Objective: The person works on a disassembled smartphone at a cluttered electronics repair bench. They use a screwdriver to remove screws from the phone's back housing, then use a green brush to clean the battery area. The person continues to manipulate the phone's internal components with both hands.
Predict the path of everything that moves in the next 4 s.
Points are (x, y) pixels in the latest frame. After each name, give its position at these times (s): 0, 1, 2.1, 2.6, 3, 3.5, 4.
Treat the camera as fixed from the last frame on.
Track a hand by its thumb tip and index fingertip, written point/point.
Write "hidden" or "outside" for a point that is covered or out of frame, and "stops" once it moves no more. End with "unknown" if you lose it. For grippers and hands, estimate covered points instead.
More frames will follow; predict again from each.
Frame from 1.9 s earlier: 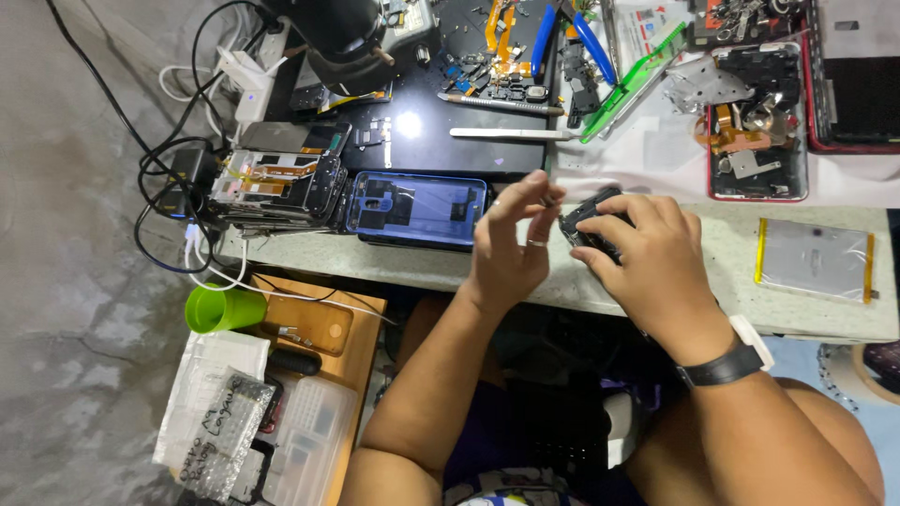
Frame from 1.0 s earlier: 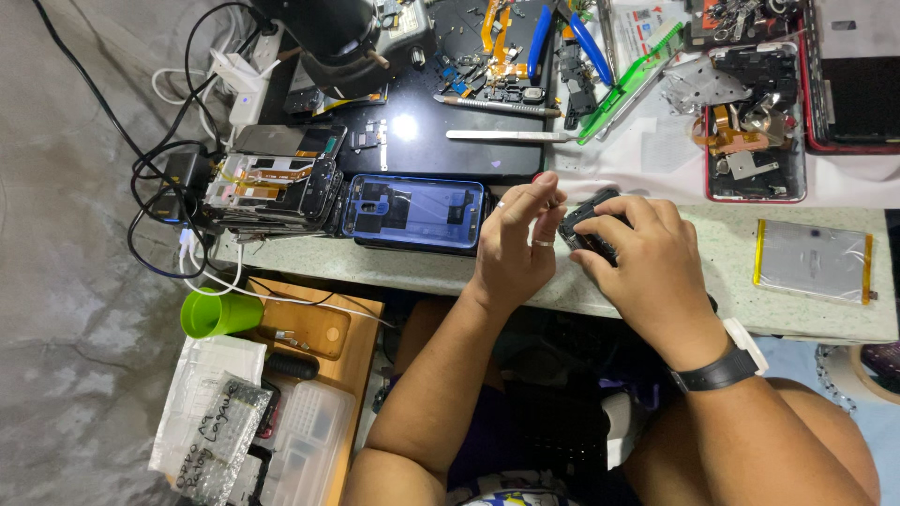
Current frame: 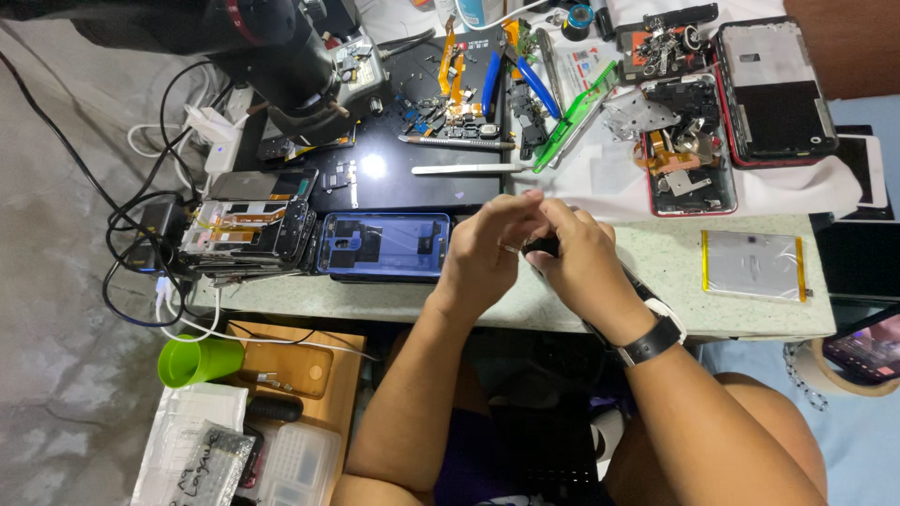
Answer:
red-capped precision screwdriver: hidden hidden hidden hidden (525, 226) (499, 219) (481, 226)
left hand: (519, 228)/(535, 195) (544, 225)/(542, 191) (548, 231)/(539, 209) (533, 231)/(535, 196) (541, 231)/(521, 202) (519, 220)/(476, 193) (485, 231)/(429, 204)
right hand: (529, 258)/(534, 215) (526, 254)/(535, 215) (531, 251)/(533, 211) (528, 253)/(539, 226) (528, 251)/(530, 213) (534, 256)/(524, 217) (550, 256)/(552, 223)

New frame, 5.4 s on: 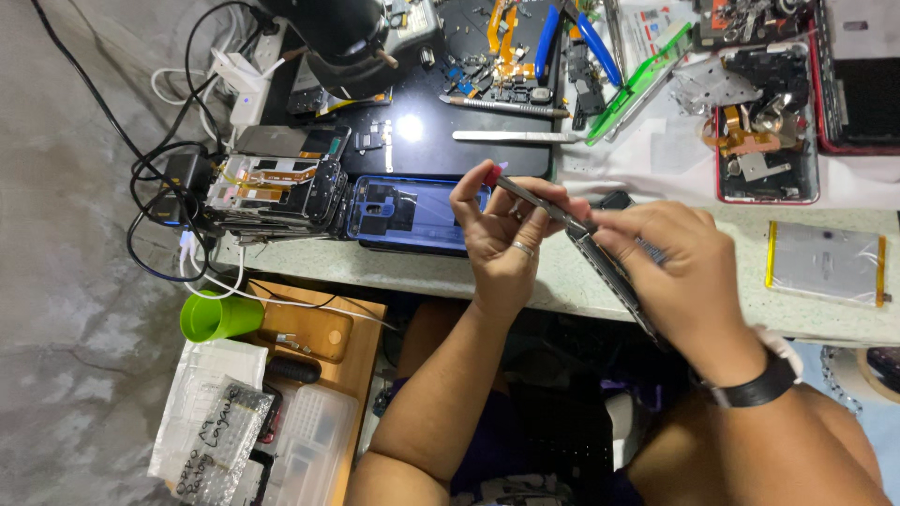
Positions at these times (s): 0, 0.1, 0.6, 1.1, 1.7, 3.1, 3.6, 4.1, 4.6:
opened black smartphone: (626, 275) (633, 268) (628, 256) (626, 254) stops
red-capped precision screwdriver: (539, 201) (534, 200) (547, 207) (565, 209) (588, 225) (517, 218) (570, 221) (597, 239) (599, 239)
left hand: (543, 209)/(495, 164) (538, 207)/(485, 165) (566, 216)/(524, 196) (581, 218)/(549, 197) (585, 229)/(573, 218) (533, 215)/(476, 171) (577, 238)/(570, 212) (582, 247)/(566, 232) (578, 247)/(564, 221)
right hand: (601, 239)/(599, 217) (624, 221)/(623, 191) (599, 280)/(625, 200) (598, 280)/(616, 203) (599, 281)/(617, 206) (596, 283)/(629, 191) (600, 284)/(623, 191) stops

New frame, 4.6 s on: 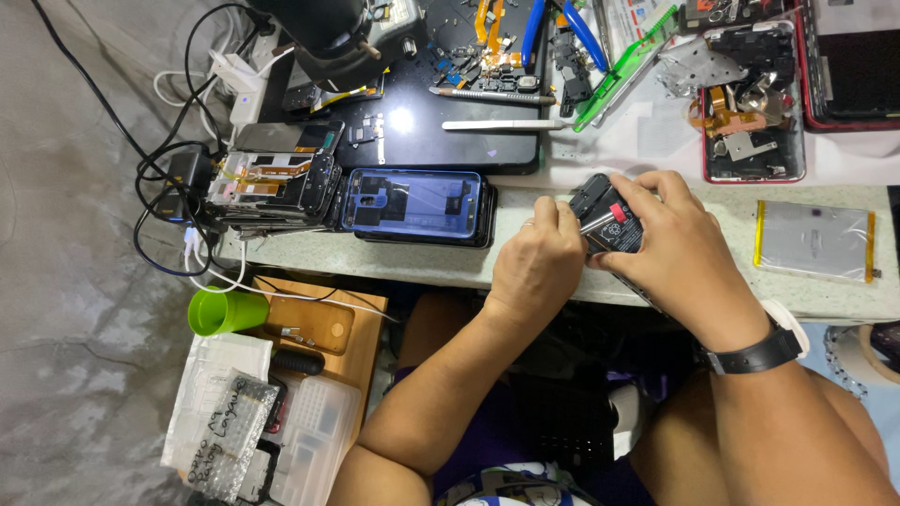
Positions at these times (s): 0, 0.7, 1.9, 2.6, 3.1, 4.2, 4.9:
opened black smartphone: (619, 235) (618, 236) (643, 236) stops
red-capped precision screwdriver: (592, 225) (524, 207) (484, 228) (540, 213) hidden (542, 230) (542, 230)
green toothbrush: (624, 67) (624, 67) (624, 67) (624, 67) (624, 67) (624, 67) (649, 41)
small black phone module: (588, 194) hidden (597, 153) (629, 174) (658, 189) (674, 213) (666, 237)
left hand: (572, 233)/(557, 207) (524, 218)/(517, 193) (480, 242)/(506, 227) (538, 249)/(544, 233) (593, 224)/(585, 167) (633, 242)/(633, 215) (627, 84)/(619, 72)
right hand: (597, 266)/(614, 177) (599, 264)/(614, 179) (632, 140)/(626, 135) (670, 170)/(677, 167) (697, 194)/(704, 172) (701, 217)/(712, 195) (655, 250)/(672, 231)

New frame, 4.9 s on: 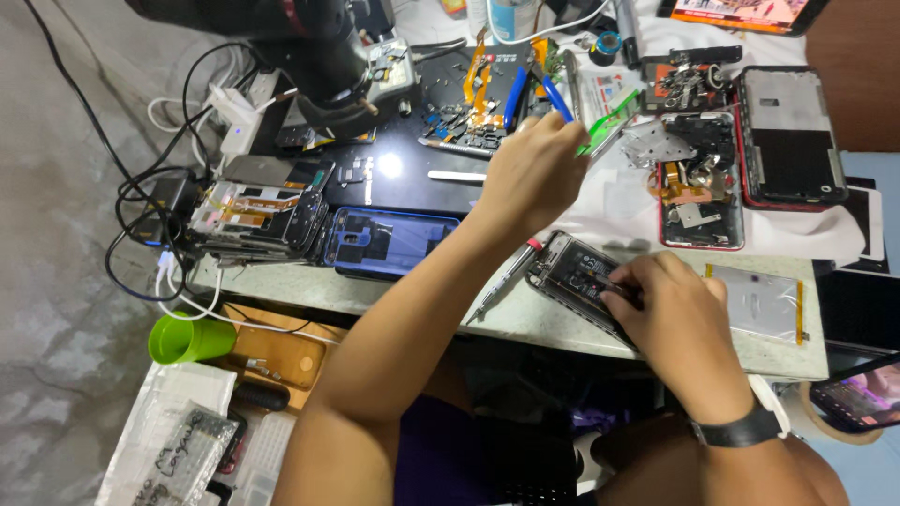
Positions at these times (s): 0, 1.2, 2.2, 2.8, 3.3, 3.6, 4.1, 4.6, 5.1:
green toothbrush: (602, 124) (480, 265) (560, 304) (540, 291) (562, 298) (563, 309) (554, 286) (568, 310) (564, 315)
small black phone module: (613, 288) (600, 287) (599, 292) (593, 293) (598, 290) stops
left hand: (583, 157)/(577, 147) (456, 301)/(463, 272) (522, 332)/(551, 304) (511, 318)/(533, 298) (527, 328)/(547, 303) (531, 332)/(547, 311) (530, 320)/(542, 301) (537, 332)/(563, 316) (538, 336)/(550, 320)

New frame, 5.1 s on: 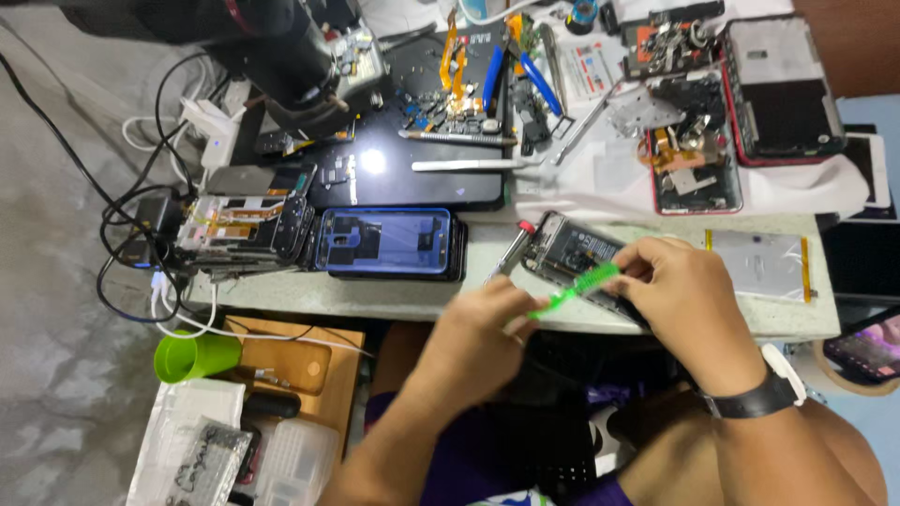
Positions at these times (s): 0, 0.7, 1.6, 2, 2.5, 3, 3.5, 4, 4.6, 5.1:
green toothbrush: (561, 298) (514, 258) (550, 268) (508, 252) (481, 258) (546, 293) (541, 281) (499, 248) (526, 267) (521, 261)
small black phone module: (600, 267) (605, 263) (607, 266) (628, 265) (597, 261) (577, 259) (587, 266) (581, 261) (585, 275) (586, 272)
left hand: (535, 323)/(544, 306) (497, 290)/(500, 274) (523, 302)/(537, 286) (496, 281)/(500, 266) (467, 294)/(468, 273) (513, 316)/(529, 303) (504, 304)/(522, 293) (473, 292)/(488, 263) (511, 297)/(516, 286) (499, 300)/(510, 278)
right hand: (609, 279)/(620, 262) (602, 265)/(620, 215) (615, 268)/(639, 219) (645, 252)/(631, 238) (639, 266)/(648, 254) (606, 297)/(592, 278) (611, 298)/(593, 277) (600, 295)/(597, 282) (595, 284)/(623, 241) (600, 285)/(628, 235)

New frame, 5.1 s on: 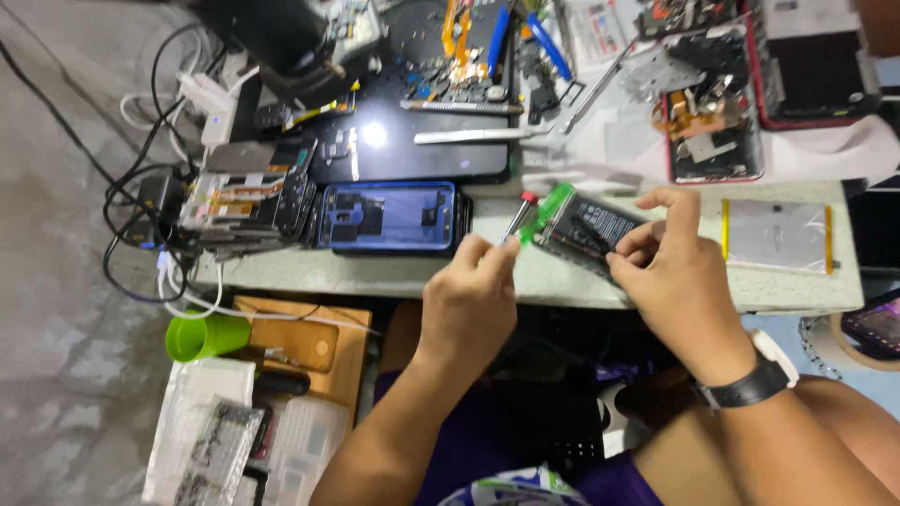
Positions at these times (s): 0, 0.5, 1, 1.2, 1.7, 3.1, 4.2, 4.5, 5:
green toothbrush: (532, 229) (510, 239) (545, 248) (519, 232) (539, 238) (501, 230) (557, 300) (511, 289) (417, 213)
small black phone module: (600, 242) (628, 236) (626, 237) (626, 237) (624, 250) (621, 260) (521, 275) (505, 269) (600, 171)
left hand: (509, 271)/(520, 247) (493, 265)/(494, 247) (513, 274)/(524, 268) (507, 260)/(511, 257) (517, 270)/(526, 258) (483, 262)/(489, 247) (507, 294)/(528, 267) (462, 276)/(480, 259) (427, 227)/(410, 209)
right hand: (615, 255)/(647, 201) (621, 251)/(641, 207) (621, 252)/(639, 204) (620, 250)/(634, 211) (621, 253)/(615, 239) (612, 264)/(609, 241) (559, 279)/(564, 236) (532, 255)/(533, 224) (625, 174)/(646, 144)

